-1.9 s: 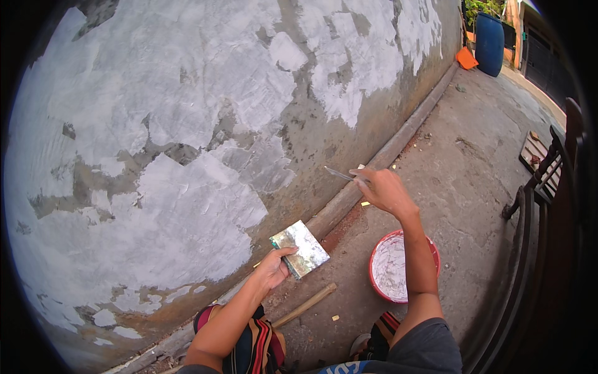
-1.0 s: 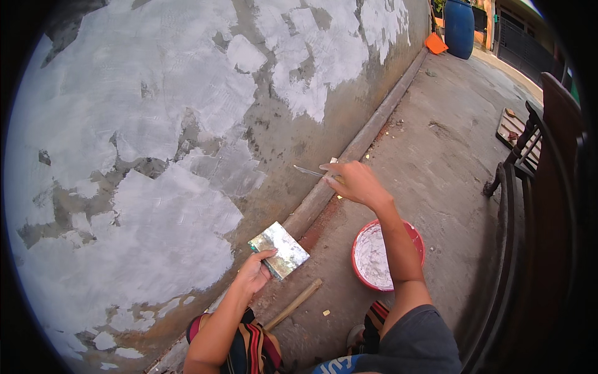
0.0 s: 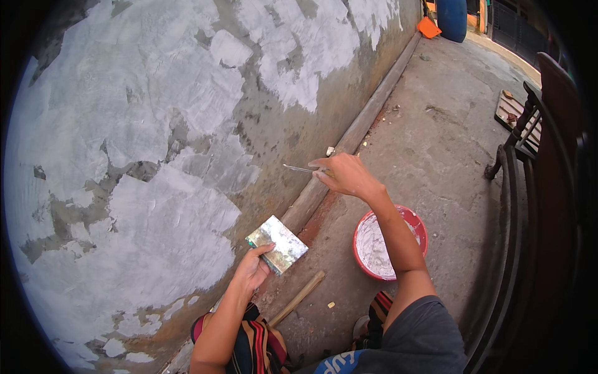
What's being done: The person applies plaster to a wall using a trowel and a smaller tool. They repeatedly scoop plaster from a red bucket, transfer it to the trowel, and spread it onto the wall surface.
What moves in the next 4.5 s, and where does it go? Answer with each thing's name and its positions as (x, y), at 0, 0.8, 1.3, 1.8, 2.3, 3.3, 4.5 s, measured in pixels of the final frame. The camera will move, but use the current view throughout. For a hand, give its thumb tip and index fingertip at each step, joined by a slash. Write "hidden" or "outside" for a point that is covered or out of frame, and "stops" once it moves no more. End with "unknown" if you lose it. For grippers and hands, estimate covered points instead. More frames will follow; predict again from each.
wide rectangular metal scraper: (277, 245) (268, 237) (254, 233) (255, 233) (251, 232) (240, 244) (238, 251)
narrow putty knife with wooden handle: (314, 171) (315, 183) (291, 214) (288, 216) (284, 220) (281, 168) (286, 159)
left hand: (272, 244)/(275, 239) (264, 238)/(266, 232) (251, 232)/(252, 229) (251, 233)/(251, 228) (249, 232)/(248, 226) (230, 245)/(234, 237) (227, 254)/(232, 245)
right hand: (318, 174)/(315, 164) (322, 187)/(311, 180) (303, 217)/(288, 212) (301, 220)/(287, 215) (297, 224)/(298, 222) (278, 176)/(280, 162) (281, 167)/(281, 154)

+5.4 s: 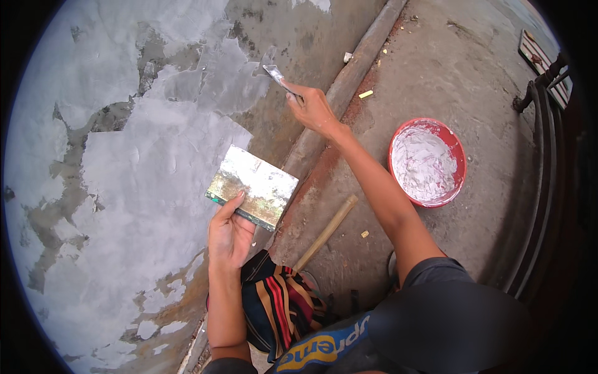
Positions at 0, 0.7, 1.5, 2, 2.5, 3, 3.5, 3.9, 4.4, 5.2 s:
wide rectangular metal scraper: (252, 187) (257, 180) (257, 181) (257, 181) (260, 180) (258, 182) (265, 180) (262, 182) (255, 185) (259, 181)
narrow putty knife with wooden handle: (286, 86) (300, 62) (297, 60) (285, 71) (293, 61) (292, 70) (301, 68) (295, 82) (282, 64) (263, 74)
right hand: (288, 95)/(283, 80) (302, 74)/(296, 60) (303, 71)/(297, 57) (286, 83)/(284, 64) (299, 76)/(291, 60) (292, 82)/(292, 64) (300, 83)/(297, 66) (300, 88)/(293, 74) (287, 78)/(283, 60) (267, 89)/(263, 72)

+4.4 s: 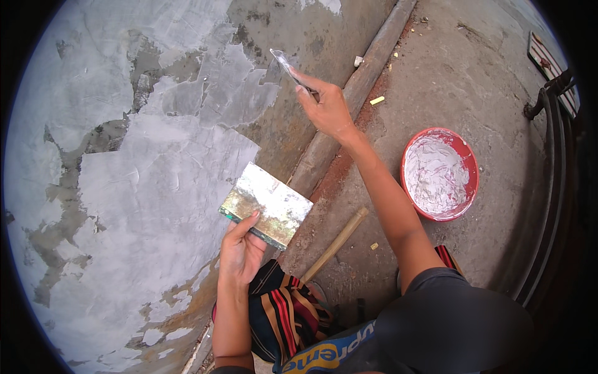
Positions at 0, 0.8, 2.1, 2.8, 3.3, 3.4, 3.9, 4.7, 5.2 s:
narrow putty knife with wooden handle: (294, 75) (274, 87) (281, 78) (279, 77) (264, 99) (284, 72) (285, 55) (258, 81) (261, 72)
right hand: (300, 91)/(295, 71) (278, 103)/(274, 83) (286, 93)/(281, 76) (283, 95)/(279, 75) (272, 108)/(269, 89) (286, 89)/(283, 70) (288, 74)/(283, 58) (256, 96)/(258, 73) (262, 91)/(260, 71)

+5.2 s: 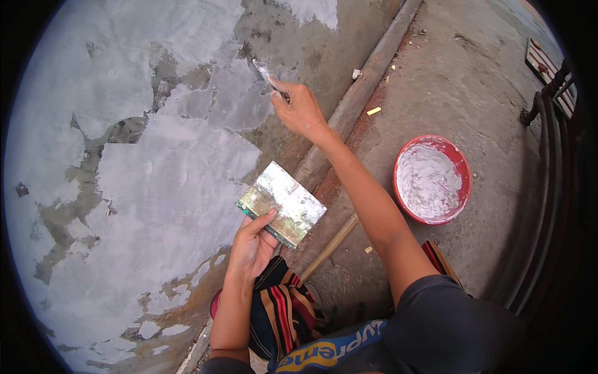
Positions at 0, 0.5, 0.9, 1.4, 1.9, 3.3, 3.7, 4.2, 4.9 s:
wide rectangular metal scraper: (278, 205) (278, 205) (277, 205) (277, 206) (269, 201) (296, 187) (270, 198) (301, 208) (259, 188)
narrow putty knife with wooden handle: (271, 82) (266, 82) (258, 84) (249, 92) (327, 165) (347, 199) (375, 154) (286, 76) (282, 110)
right hand: (272, 99)/(270, 81) (272, 97)/(265, 78) (271, 98)/(259, 78) (265, 104)/(249, 89) (341, 167)/(322, 158) (365, 203)/(341, 192) (382, 150)/(361, 147) (283, 81)/(278, 61) (285, 112)/(285, 92)

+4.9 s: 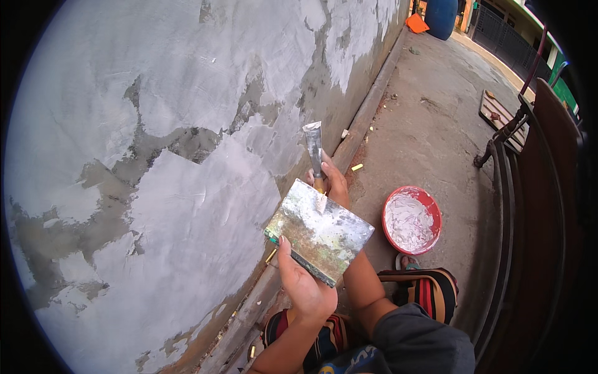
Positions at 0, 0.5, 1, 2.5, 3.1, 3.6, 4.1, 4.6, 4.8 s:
wide rectangular metal scraper: (319, 232) (253, 255) (272, 261) (288, 274) (290, 266) (288, 264) (279, 260) (282, 263) (290, 253)
narrow putty knife with wooden handle: (316, 164) (272, 108) (272, 111) (276, 108) (290, 118) (289, 93) (330, 163) (356, 141) (346, 110)
left hand: (281, 239)/(300, 217) (225, 277)/(223, 249) (247, 282)/(246, 260) (256, 290)/(261, 265) (260, 281)/(266, 258) (256, 280)/(263, 257) (252, 275)/(259, 253) (257, 273)/(269, 251) (265, 261)/(278, 243)
right hand: (324, 165)/(317, 147) (280, 129)/(271, 98) (279, 128)/(269, 101) (283, 124)/(270, 100) (301, 129)/(282, 104) (302, 108)/(281, 83) (343, 165)/(318, 155) (363, 131)/(343, 126) (352, 115)/(337, 102)

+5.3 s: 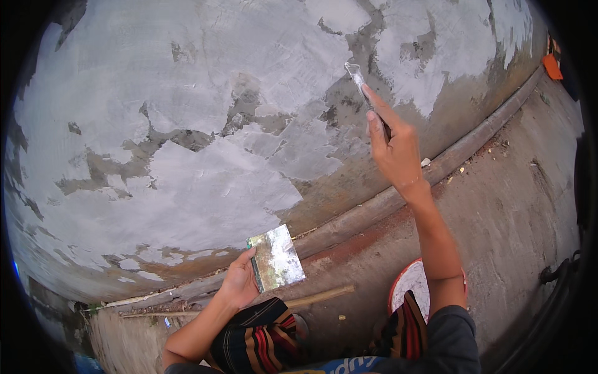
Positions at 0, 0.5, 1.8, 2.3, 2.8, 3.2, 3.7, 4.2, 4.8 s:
narrow putty knife with wooden handle: (368, 100) (378, 106) (364, 130) (370, 126) (365, 109) (371, 97) (381, 118) (374, 134) (392, 132)
right hand: (368, 116)/(363, 87) (376, 121)/(377, 98) (364, 140)/(364, 114) (375, 135)/(369, 113) (368, 129)/(365, 104) (375, 113)/(370, 91) (383, 136)/(382, 113) (376, 143)/(376, 119) (391, 137)/(391, 120)

